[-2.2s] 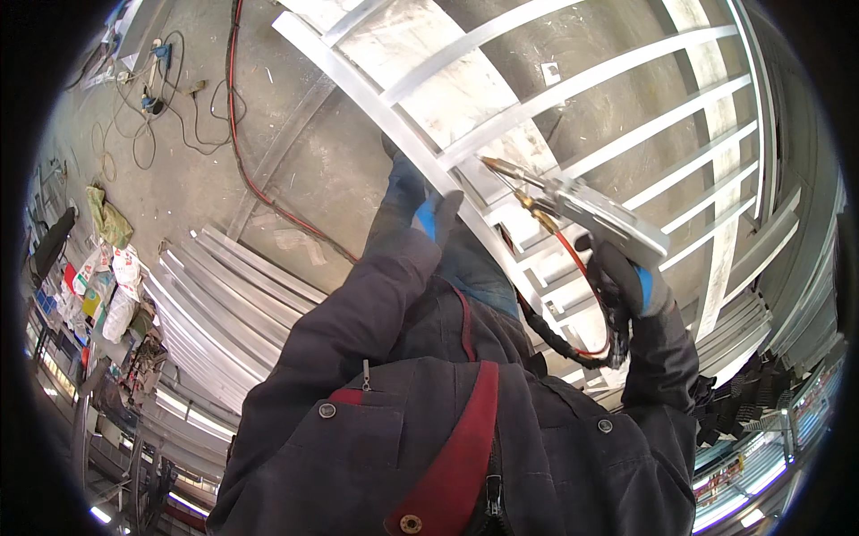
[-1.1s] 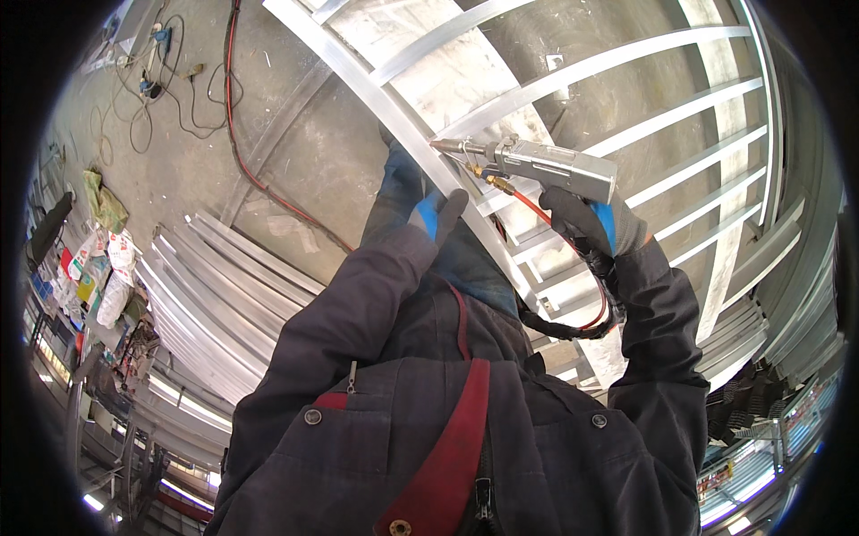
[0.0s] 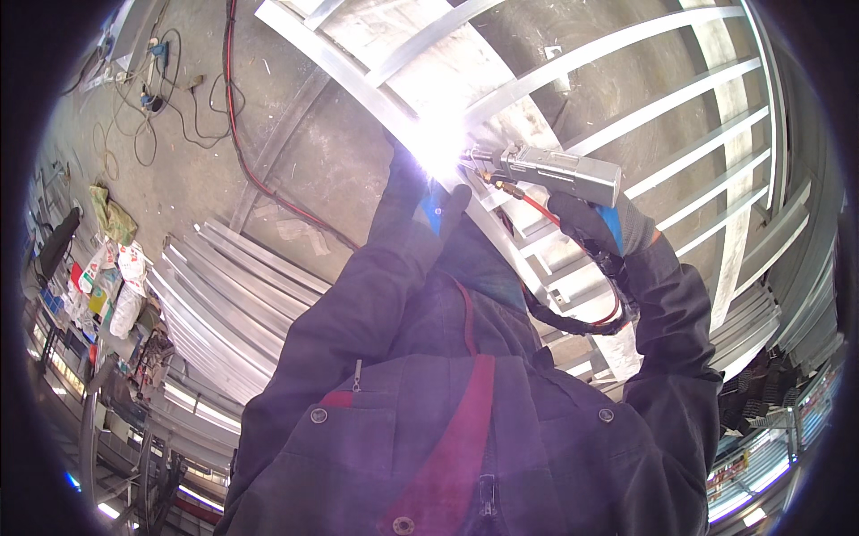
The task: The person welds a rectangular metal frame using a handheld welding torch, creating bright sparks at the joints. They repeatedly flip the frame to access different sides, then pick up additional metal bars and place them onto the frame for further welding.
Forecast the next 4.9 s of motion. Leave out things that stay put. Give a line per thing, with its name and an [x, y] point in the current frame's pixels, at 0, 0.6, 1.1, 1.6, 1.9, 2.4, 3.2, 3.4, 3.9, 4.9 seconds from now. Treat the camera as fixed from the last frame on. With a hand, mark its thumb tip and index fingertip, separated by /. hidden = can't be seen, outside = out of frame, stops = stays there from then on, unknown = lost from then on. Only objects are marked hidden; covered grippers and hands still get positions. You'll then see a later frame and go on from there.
handheld welding torch: [558, 173] [614, 305] [628, 276] [592, 224] [587, 223] [585, 223] [588, 228] [589, 229] [614, 279] [605, 276]
left hand: [464, 192]/[462, 197] [463, 177]/[456, 179] [508, 243]/[501, 235] [513, 243]/[503, 231] [524, 249]/[515, 235] [525, 251]/[518, 238] [517, 246]/[510, 229] [519, 247]/[512, 230] [525, 263]/[519, 248] [536, 272]/[528, 266]
right hand: [552, 201]/[546, 189] [611, 332]/[600, 321] [623, 301]/[611, 289] [589, 248]/[582, 250] [586, 247]/[580, 251] [582, 251]/[578, 248] [583, 255]/[578, 252] [586, 255]/[580, 252] [608, 298]/[601, 286] [601, 295]/[593, 294]

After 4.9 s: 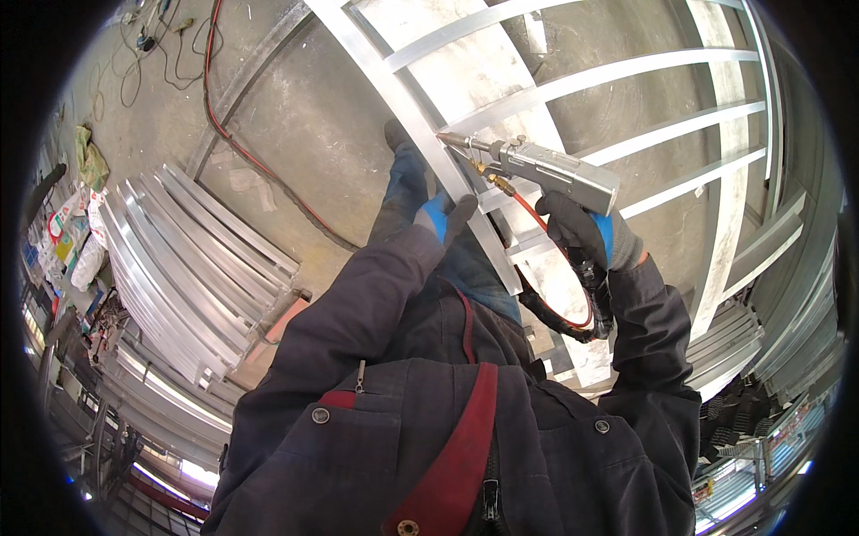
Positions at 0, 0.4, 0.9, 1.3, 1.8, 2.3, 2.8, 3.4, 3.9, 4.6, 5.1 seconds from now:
handheld welding torch: [560, 173] [558, 173] [561, 181] [563, 189] [593, 255] [575, 252] [573, 250] [573, 247] [575, 253] [594, 309] [594, 311]
left hand: [474, 200]/[467, 201] [472, 199]/[468, 200] [471, 199]/[467, 199] [470, 200]/[466, 200] [411, 122]/[410, 125] [416, 116]/[406, 124] [416, 116]/[405, 124] [415, 113]/[405, 122] [412, 110]/[405, 122] [414, 102]/[407, 112] [448, 156]/[434, 151]
right hand: [553, 196]/[544, 206] [550, 205]/[544, 209] [552, 214]/[544, 212] [554, 217]/[545, 212] [579, 277]/[570, 266] [569, 276]/[559, 249] [566, 267]/[556, 248] [561, 267]/[554, 248] [564, 269]/[555, 248] [582, 326]/[572, 317] [582, 327]/[574, 323]

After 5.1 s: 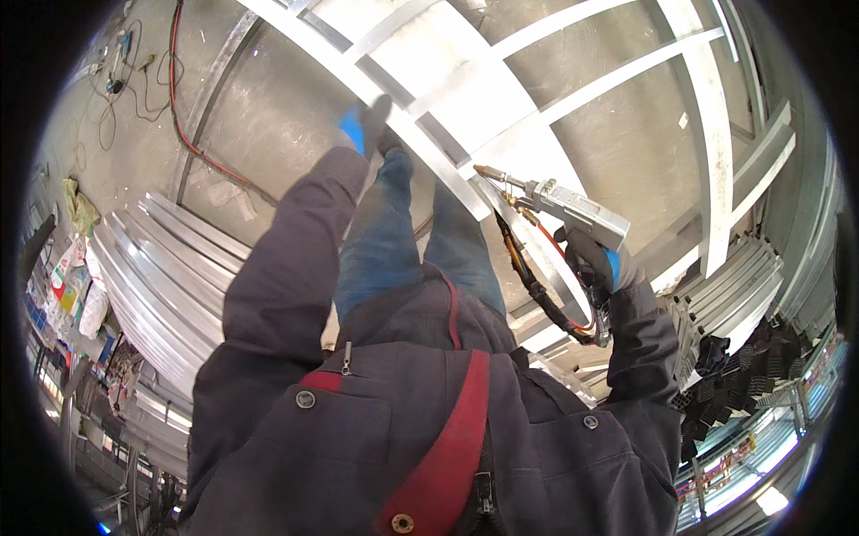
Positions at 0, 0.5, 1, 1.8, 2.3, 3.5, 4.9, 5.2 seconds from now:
handheld welding torch: [580, 213] [567, 195] [565, 194] [563, 191] [564, 198] [637, 212] hidden hidden
left hand: [383, 94]/[375, 99] [395, 106]/[388, 117] [398, 107]/[387, 112] [399, 106]/[394, 112] [398, 108]/[388, 115] [386, 117]/[380, 116] [332, 200]/[334, 195] [289, 223]/[279, 193]
right hand: [570, 234]/[560, 236] [563, 221]/[557, 219] [559, 220]/[555, 219] [561, 217]/[556, 217] [562, 226]/[557, 218] [633, 220]/[621, 218] [592, 190]/[594, 190] [588, 196]/[596, 195]

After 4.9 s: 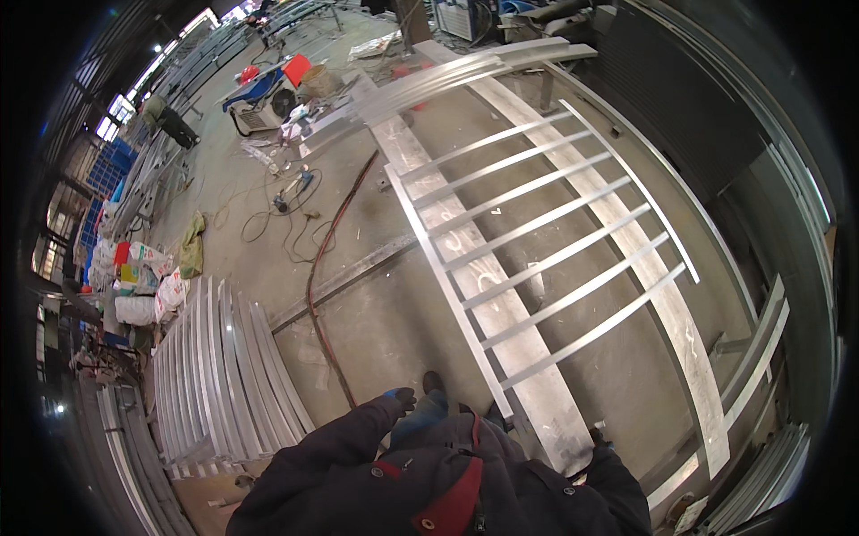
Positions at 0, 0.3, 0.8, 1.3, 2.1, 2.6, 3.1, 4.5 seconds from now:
left hand: [413, 390]/[412, 391] [384, 385]/[383, 367] [389, 352]/[392, 347] [418, 298]/[422, 294] [448, 349]/[457, 351] [393, 415]/[405, 415] [418, 471]/[428, 467] [381, 485]/[393, 487]
right hand: [597, 426]/[600, 429] [591, 427]/[598, 428] [548, 365]/[565, 358] [520, 388]/[534, 395] [315, 358]/[312, 350] [297, 365]/[301, 360] [310, 420]/[313, 412] [383, 513]/[376, 516]

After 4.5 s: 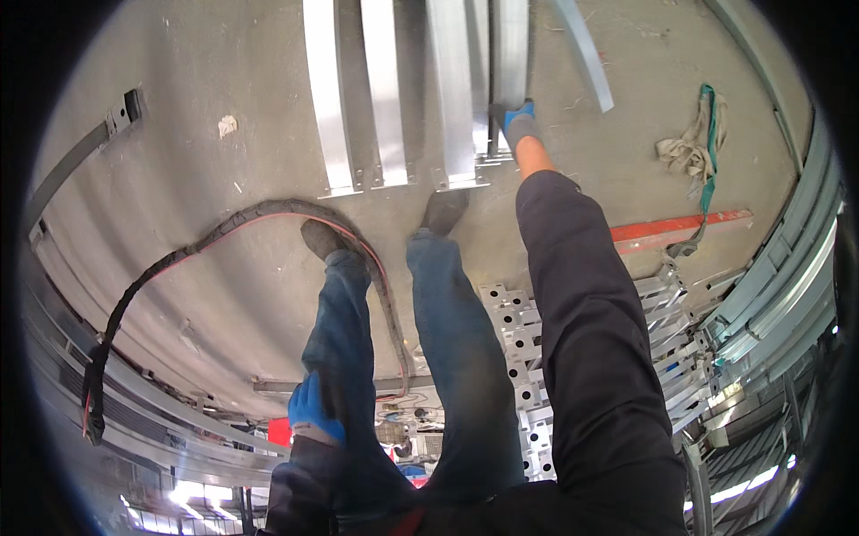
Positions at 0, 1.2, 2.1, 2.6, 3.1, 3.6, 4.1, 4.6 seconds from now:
square metal post with base plate: [510, 54] hidden hidden hidden outside [247, 316] [86, 374] hidden
square metal post with base plate: [481, 74] [481, 74] [481, 74] [481, 74] [481, 74] [476, 21] [536, 22] [593, 10]
left hand: [329, 400]/[315, 371] [349, 369]/[338, 337] [339, 347]/[335, 319] [425, 351]/[446, 316] [313, 398]/[351, 367] [328, 387]/[356, 354] [308, 387]/[324, 340] [314, 467]/[340, 406]
right hand: [493, 110]/[523, 101] [433, 223]/[499, 172] [588, 518]/[583, 475] outside/[536, 497] [521, 328]/[509, 311] [455, 96]/[468, 79] [535, 134]/[553, 127] [610, 315]/[628, 256]

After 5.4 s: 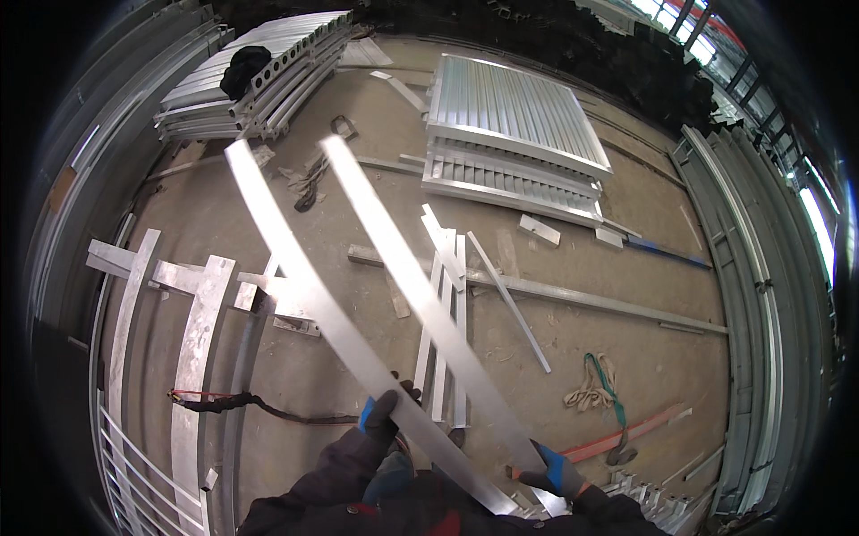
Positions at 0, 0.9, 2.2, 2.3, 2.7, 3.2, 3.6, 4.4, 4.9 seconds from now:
square metal post with base plate: [336, 328] outside hidden hidden hidden hidden hidden [168, 520] outside
square metal post with base plate: [429, 311] outside [152, 319] [156, 312] [185, 302] [183, 299] [135, 311] stops
left hand: [387, 396]/[391, 378] outside/[317, 510] unknown
right hand: [520, 478]/[526, 443] [484, 489]/[453, 452] [235, 361]/[246, 346] [237, 354]/[248, 339] [264, 337]/[272, 332] [261, 331]/[270, 316] [168, 360]/[167, 342] [139, 478]/[141, 474] [138, 448]/[141, 458]

